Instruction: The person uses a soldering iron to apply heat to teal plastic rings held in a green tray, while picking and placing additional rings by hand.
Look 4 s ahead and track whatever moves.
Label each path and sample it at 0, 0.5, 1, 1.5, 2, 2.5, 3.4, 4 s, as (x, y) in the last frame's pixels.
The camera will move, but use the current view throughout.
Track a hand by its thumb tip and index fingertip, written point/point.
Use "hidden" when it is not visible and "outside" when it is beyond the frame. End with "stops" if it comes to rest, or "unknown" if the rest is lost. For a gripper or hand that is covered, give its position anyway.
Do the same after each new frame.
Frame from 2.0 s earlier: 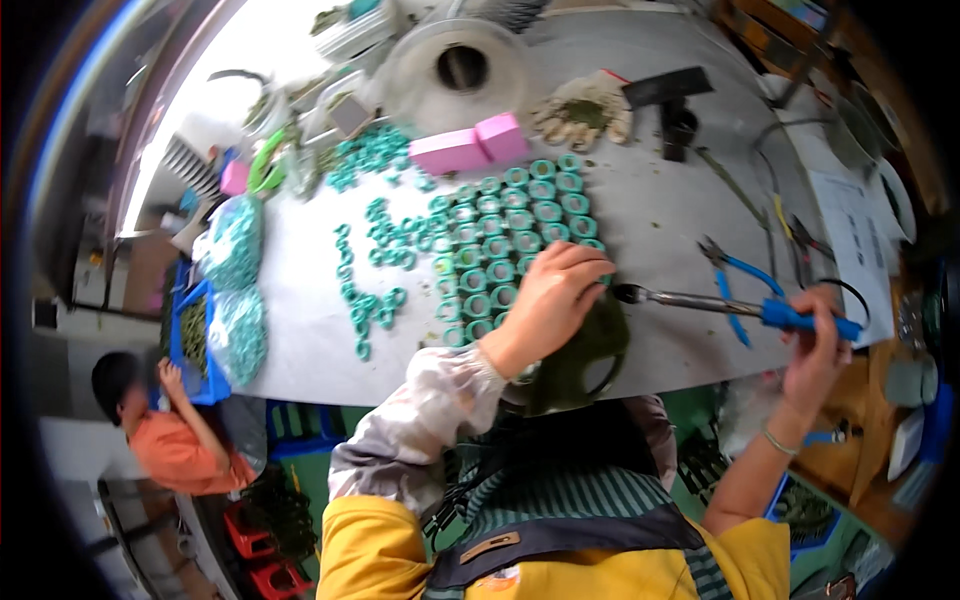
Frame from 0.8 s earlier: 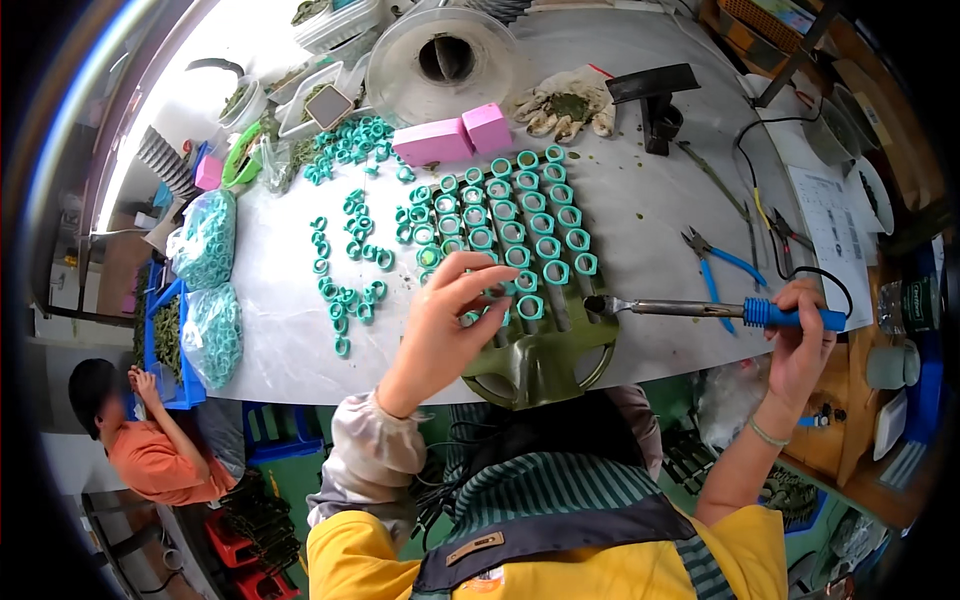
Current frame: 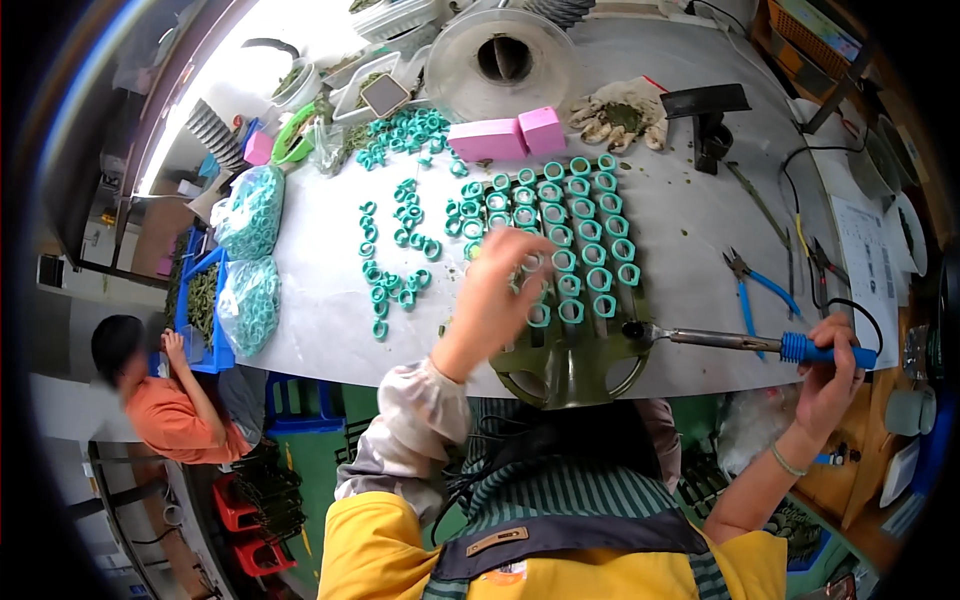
blue-handled soldering iron: (758, 343) (764, 345) (773, 349) (758, 329) (783, 337) (790, 303) (819, 292) (796, 275)
olive green slotted tray: (561, 279) (561, 279) (561, 279) (561, 279) (561, 279) (558, 275) (581, 263) (586, 274)
teal plastic ring: hidden hidden (451, 206) (637, 303) (635, 299) (633, 296) hidden hidden
left hand: (545, 270)/(548, 252) (422, 247)/(430, 234) (461, 211)/(455, 205) (629, 313)/(645, 292) (581, 306)/(589, 257) (516, 386)/(515, 341) (671, 376)/(659, 328) (489, 217)/(494, 205)
right hand: (840, 337)/(825, 348) (849, 342)/(834, 351) (857, 350)/(842, 355) (828, 329)/(812, 334) (858, 342)/(842, 347) (868, 323)/(850, 324) (883, 336)/(871, 327) (877, 321)/(864, 308)

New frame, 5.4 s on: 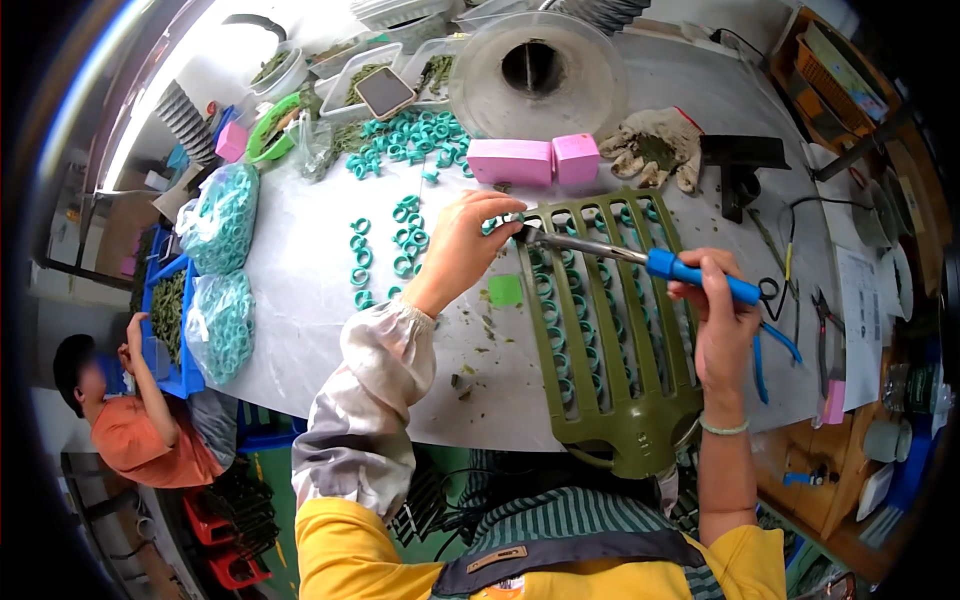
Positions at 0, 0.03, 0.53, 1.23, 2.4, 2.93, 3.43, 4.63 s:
blue-handled soldering iron: (641, 258) (643, 262) (661, 283) (667, 260) (708, 283) (694, 262) (709, 291) (733, 278)
teal plastic ring: hidden hidden hidden hidden (504, 211) (580, 209) stops
left hand: (514, 229)/(518, 209) (514, 229)/(517, 210) (406, 207)/(398, 195) (546, 223)/(551, 202) (507, 222)/(512, 198) (574, 219)/(582, 197) (412, 225)/(399, 218) (585, 216)/(591, 199)
right hand: (710, 264)/(690, 263) (711, 264)/(691, 264) (754, 284)/(729, 286) (735, 269)/(714, 269) (786, 294)/(764, 293) (757, 274)/(739, 273) (791, 298)/(769, 299) (800, 292)/(781, 294)

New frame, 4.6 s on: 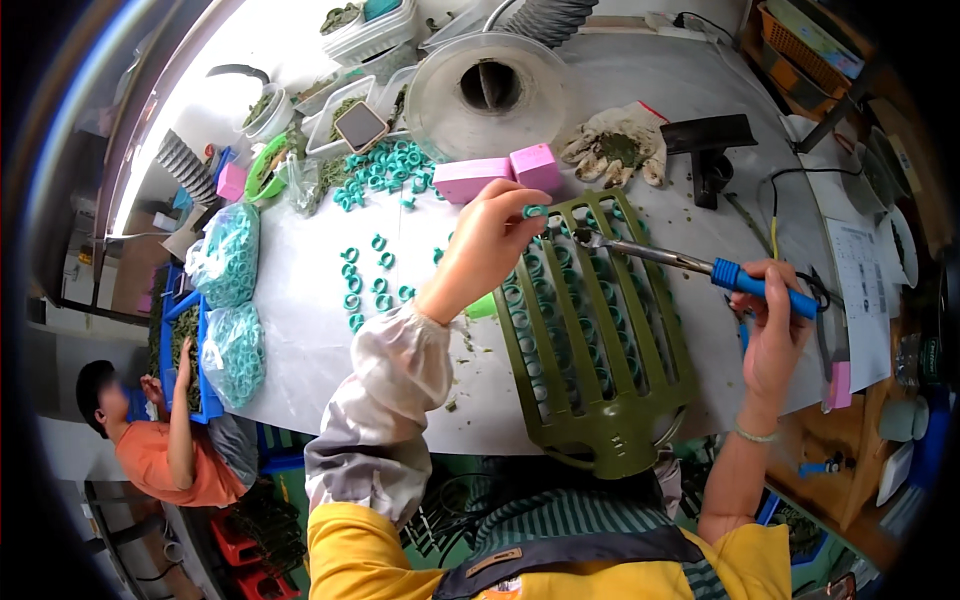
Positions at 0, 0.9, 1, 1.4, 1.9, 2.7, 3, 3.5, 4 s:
blue-handled soldering iron: (699, 265) (699, 275) (701, 276) (703, 282) (717, 271) (731, 262) (723, 273) (735, 277) (749, 272)
teal plastic ring: (535, 211) (561, 208) stops
teal plastic ring: hidden hidden hidden (367, 264) (472, 219) (600, 200) (591, 198) stops
teal plastic ring: hidden hidden hidden hidden hidden hidden hidden (399, 239) (571, 204)
left hand: (542, 223)/(547, 206) (384, 244)/(386, 228) (386, 263)/(391, 249) (376, 267)/(372, 261) (479, 232)/(485, 203) (594, 203)/(593, 172) (366, 231)/(358, 229) (405, 235)/(399, 231) (568, 216)/(572, 192)
right hand: (775, 271)/(755, 275) (785, 278)/(764, 284) (786, 280)/(765, 286) (787, 286)/(766, 289) (794, 280)/(774, 281) (805, 275)/(787, 276) (807, 281)/(787, 284) (815, 288)/(795, 289) (820, 286)/(799, 285)

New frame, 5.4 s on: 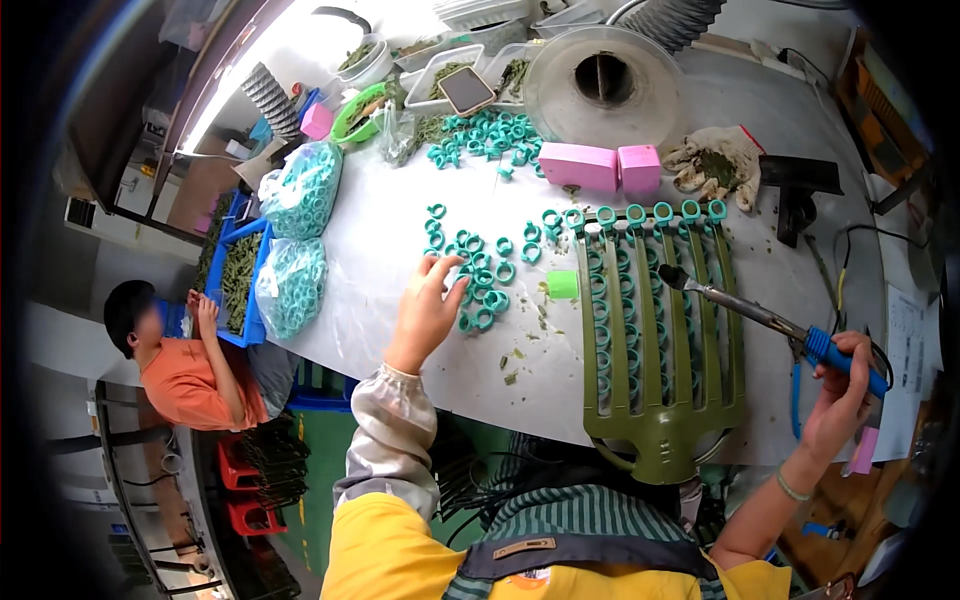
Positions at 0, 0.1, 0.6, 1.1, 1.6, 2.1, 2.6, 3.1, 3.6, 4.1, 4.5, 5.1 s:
blue-handled soldering iron: (783, 325) (782, 329) (755, 326) (718, 304) (717, 302) (697, 281) (707, 303) (705, 311) (703, 308) (715, 322) (708, 332) (709, 338)
teal plastic ring: hidden hidden hidden hidden (523, 253) (576, 238) stops
left hand: (467, 286)/(455, 254) (484, 299)/(485, 271) (472, 289)/(488, 264) (521, 267)/(527, 255) (526, 271)/(533, 258) (577, 248)/(584, 228) (499, 219)/(495, 214) (458, 259)/(465, 241) (571, 277)/(582, 253) (565, 262)/(564, 241) (463, 287)/(458, 270) (451, 243)/(452, 229)
right hand: (860, 349)/(842, 352) (859, 353)/(841, 355) (839, 340)/(819, 344) (800, 313)/(780, 315) (796, 312)/(775, 313) (766, 292)/(748, 292) (789, 309)/(767, 311) (787, 316)/(764, 320) (778, 317)/(760, 318) (795, 330)/(774, 333) (794, 336)/(774, 342) (796, 344)/(774, 349)

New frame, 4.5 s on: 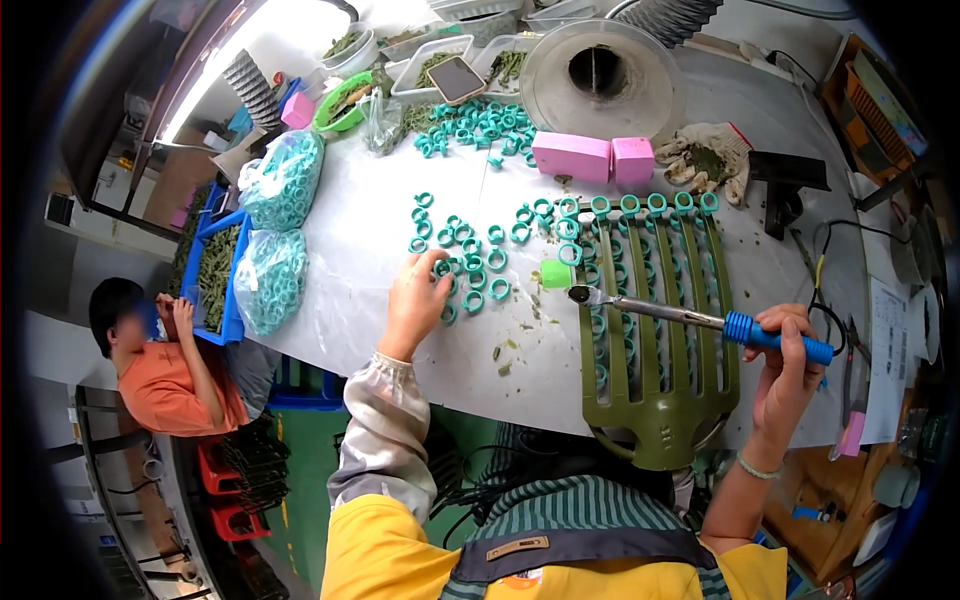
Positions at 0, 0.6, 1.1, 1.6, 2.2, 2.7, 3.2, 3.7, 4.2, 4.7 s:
blue-handled soldering iron: (705, 319) (707, 325) (707, 324) (716, 335) (718, 345) (715, 351) (718, 363) (722, 366) (707, 366) (725, 389)
teal plastic ring: hidden (433, 229) (565, 283) (572, 281) stops
teal plastic ring: hidden hidden hidden hidden (528, 292) (581, 314) (574, 309) stops
teal plastic ring: hidden hidden hidden hidden hidden hidden hidden (464, 280) (577, 340) (576, 337)
left hand: (451, 278)/(445, 261) (438, 233)/(439, 220) (561, 292)/(576, 270) (567, 283)/(579, 260) (522, 306)/(531, 279) (572, 326)/(589, 303) (475, 266)/(483, 252) (471, 292)/(473, 271) (576, 353)/(589, 329) (507, 301)/(526, 274)
right hand: (789, 322)/(770, 328) (791, 329)/(770, 335) (786, 330)/(767, 330) (794, 338)/(776, 343) (798, 351)/(777, 356) (787, 352)/(768, 359) (798, 360)/(778, 369) (804, 365)/(783, 375) (782, 363)/(762, 370) (804, 384)/(785, 393)

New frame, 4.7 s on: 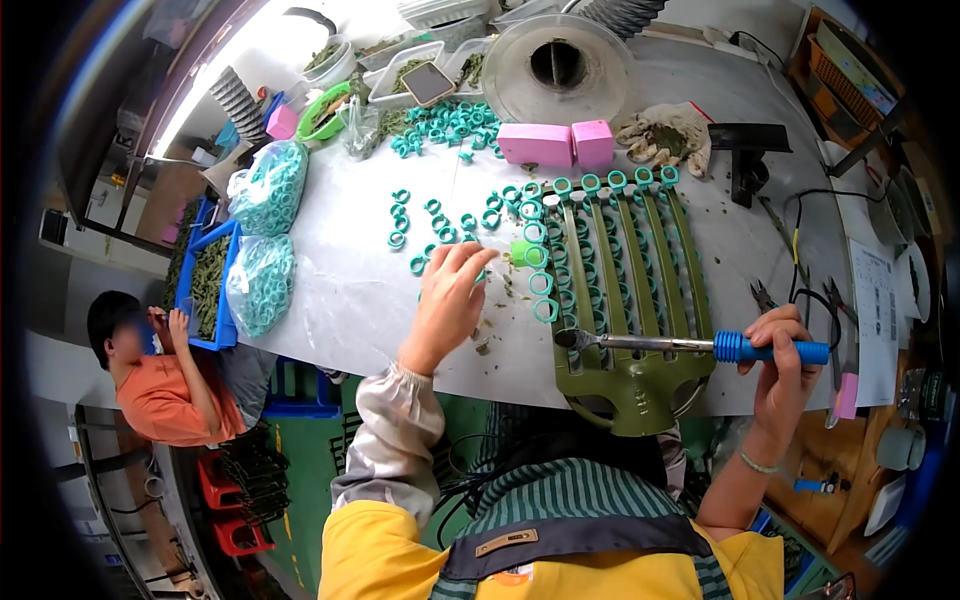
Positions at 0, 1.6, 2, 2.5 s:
blue-handled soldering iron: (696, 345) (706, 365) (722, 340) (707, 271)
teal plastic ring: hidden hidden (445, 273) (509, 219)
left hand: (480, 283)/(495, 255) (498, 315)/(507, 294) (446, 277)/(455, 252) (512, 236)/(521, 210)
right hand: (779, 332)/(760, 343) (788, 351)/(770, 364) (804, 338)/(787, 349) (785, 278)/(766, 282)

